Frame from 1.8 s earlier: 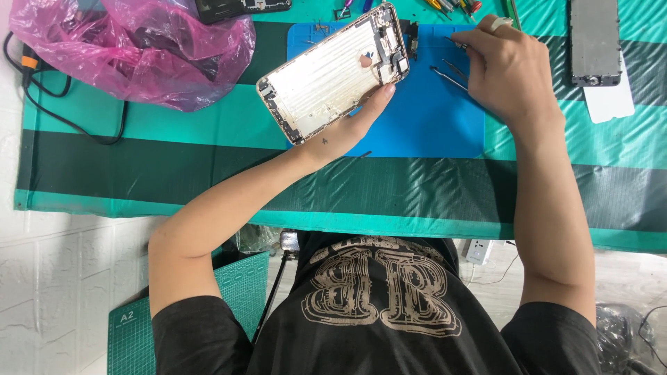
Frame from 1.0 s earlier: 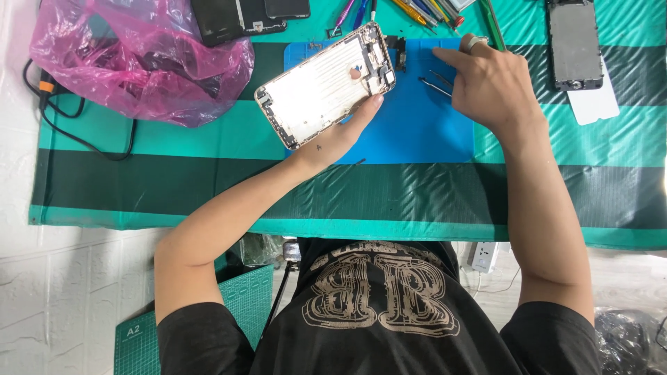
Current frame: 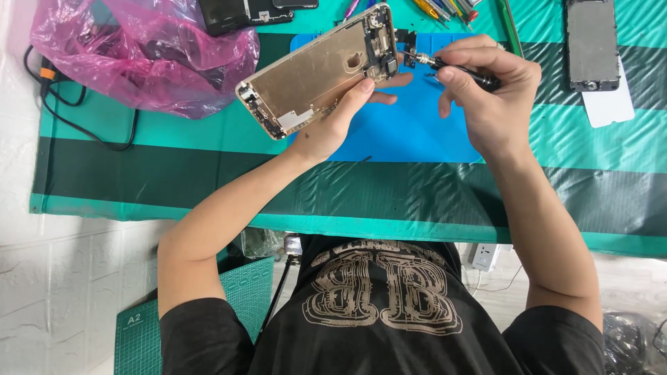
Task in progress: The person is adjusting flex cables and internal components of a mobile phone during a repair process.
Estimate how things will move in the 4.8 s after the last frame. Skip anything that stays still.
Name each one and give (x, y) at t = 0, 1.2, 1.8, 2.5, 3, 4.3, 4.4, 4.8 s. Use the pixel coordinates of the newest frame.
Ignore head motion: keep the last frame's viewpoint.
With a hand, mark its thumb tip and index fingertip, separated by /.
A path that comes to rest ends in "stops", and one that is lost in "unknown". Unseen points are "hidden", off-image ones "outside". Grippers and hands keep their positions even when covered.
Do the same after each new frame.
gold phone rear housing: (317, 72) (317, 92) (319, 95) (342, 104) (342, 111) (340, 108) (340, 109) (347, 112)
black precision screwdriver: (459, 71) (444, 93) (447, 97) (440, 102) (445, 106) (448, 103) stops
left hand: (370, 84)/(404, 88) (368, 89)/(407, 70) (369, 90)/(407, 71) (376, 94)/(392, 59) (376, 101)/(393, 60) (373, 98)/(400, 69) (373, 97)/(400, 67) (378, 103)/(391, 59)
right hand: (439, 73)/(445, 62) (415, 90)/(430, 80) (421, 93)/(431, 80) (416, 93)/(422, 88) (428, 87)/(431, 81) (435, 87)/(457, 56) (434, 88)/(458, 54) (444, 84)/(472, 50)

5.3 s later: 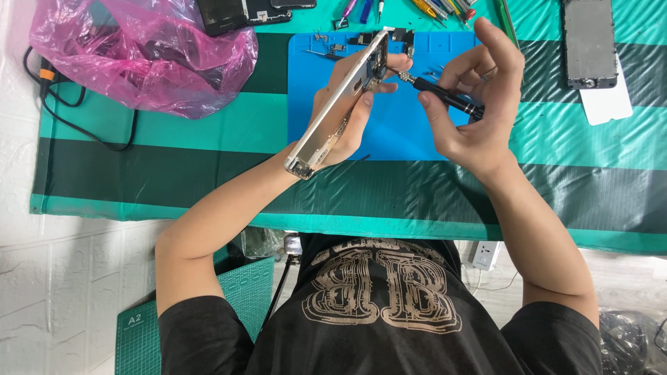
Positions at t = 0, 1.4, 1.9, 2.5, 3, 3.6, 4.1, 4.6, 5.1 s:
gold phone rear housing: (337, 104) (339, 102) (341, 104) (339, 103) (338, 85) (346, 88) stops
black precision screwdriver: (443, 95) (443, 93) (447, 91) (450, 90) (482, 49) (477, 59) hidden hidden hidden
left hand: (372, 95)/(392, 60) (371, 94)/(385, 53) (374, 95)/(387, 55) (370, 97)/(389, 54) (369, 80)/(373, 41) (372, 84)/(381, 48) (373, 86)/(384, 53) (375, 87)/(385, 53) (375, 86)/(380, 50)
right hand: (429, 85)/(483, 29) (437, 91)/(473, 23) (435, 75)/(462, 36) (441, 74)/(472, 35) (469, 35)/(468, 31) (469, 59)/(459, 45) (463, 55)/(444, 38) (472, 61)/(447, 38) (475, 64)/(452, 39)

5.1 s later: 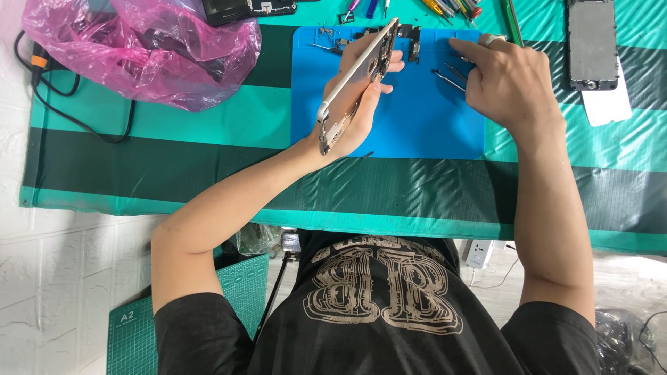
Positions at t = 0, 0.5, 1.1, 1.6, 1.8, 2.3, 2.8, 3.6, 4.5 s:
gold phone rear housing: (356, 86) (336, 75) (357, 100) (362, 105) (361, 104) (360, 102) (348, 89) (339, 83) (340, 82)
black precision screwdriver: hidden (477, 49) (474, 104) (466, 114) (464, 117) (461, 115) (479, 102) (476, 89) (474, 89)
small phone module with flex cable: hidden (393, 70) (415, 84) (417, 84) (416, 85) (412, 82) (418, 79) (422, 82) (427, 84)
left hand: (383, 83)/(390, 46) (385, 81)/(406, 59) (399, 107)/(398, 87) (400, 110)/(405, 76) (398, 107)/(399, 75) (400, 103)/(401, 80) (399, 102)/(413, 95) (393, 97)/(416, 98) (393, 98)/(417, 99)
right hand: (480, 63)/(457, 38) (478, 53)/(459, 36) (408, 88)/(428, 83) (416, 86)/(428, 88) (422, 86)/(426, 92) (405, 86)/(422, 86) (423, 81)/(427, 88) (434, 82)/(430, 87) (436, 84)/(445, 91)

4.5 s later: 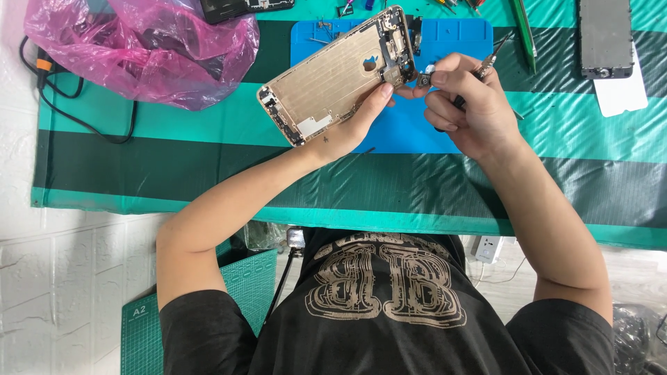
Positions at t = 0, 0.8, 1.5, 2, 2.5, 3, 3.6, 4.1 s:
black precision screwdriver: (474, 80) (554, 44) (561, 34) (558, 33) (519, 58) (521, 56) (523, 58) (529, 81)
small phone module with flex cable: (425, 76) (489, 41) (499, 25) (500, 27) (475, 67) (477, 68) (468, 67) (461, 69)
right hand: (435, 76)/(444, 83) (503, 37)/(512, 53) (511, 23)/(529, 39) (511, 25)/(514, 28) (482, 68)/(481, 61) (488, 70)/(486, 63) (473, 69)/(476, 64) (458, 72)/(471, 63)

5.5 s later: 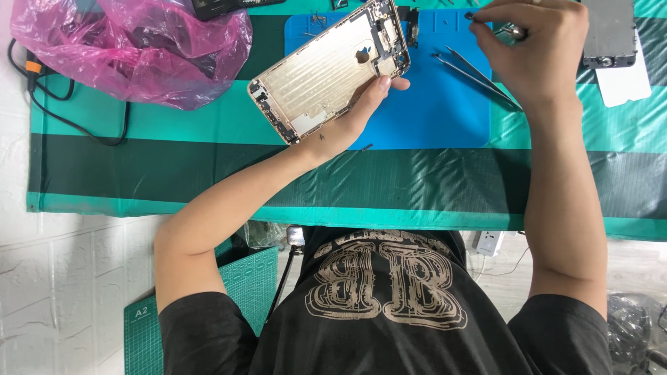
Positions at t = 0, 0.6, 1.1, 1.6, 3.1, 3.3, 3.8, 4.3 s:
gold phone rear housing: (329, 72) (333, 71) (334, 71) (331, 71) (329, 70) (318, 65) (338, 71) (356, 84)
black precision screwdriver: (515, 31) (499, 21) (491, 25) (496, 25) (491, 29) (484, 49) (458, 116) (435, 117)
small phone module with flex cable: (470, 17) (469, 16) (469, 19) (456, 20) stops
left hand: (387, 86)/(410, 86) (389, 90)/(413, 91) (390, 92)/(412, 92) (390, 89)/(409, 91) (384, 87)/(406, 78) (375, 80)/(398, 71) (393, 106)/(407, 87) (398, 107)/(404, 86)
right hand: (471, 19)/(477, 17) (467, 14)/(474, 12) (471, 20)/(471, 14) (466, 19)/(476, 8) (465, 18)/(466, 7) (461, 44)/(450, 32) (428, 74)/(421, 80) (407, 73)/(401, 72)

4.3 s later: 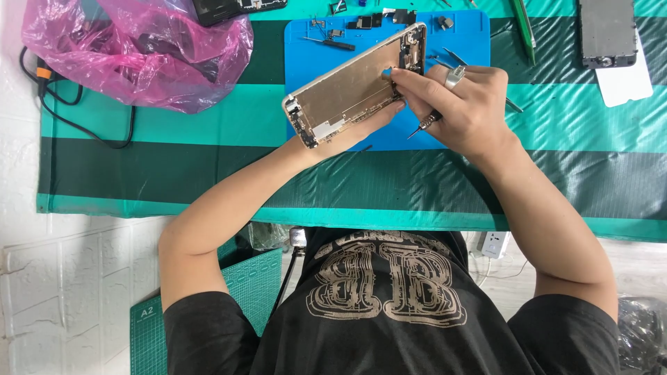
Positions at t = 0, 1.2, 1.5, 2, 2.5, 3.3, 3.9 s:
gold phone rear housing: (354, 86) (365, 97) (373, 107) (383, 129) (347, 80) (341, 87) (352, 103)
black precision screwdriver: (432, 118) (438, 123) (443, 132) (442, 141) (467, 113) stops
left hand: (396, 109)/(402, 87) (399, 110)/(398, 68) (399, 108)/(400, 79) (396, 119)/(402, 86) (392, 116)/(409, 99) (383, 119)/(398, 109) (402, 117)/(398, 96)
right hand: (405, 75)/(398, 73) (423, 81)/(413, 90) (456, 99)/(413, 96) (440, 97)/(432, 112) (420, 89)/(439, 81) (417, 91)/(441, 69) (416, 89)/(444, 75)

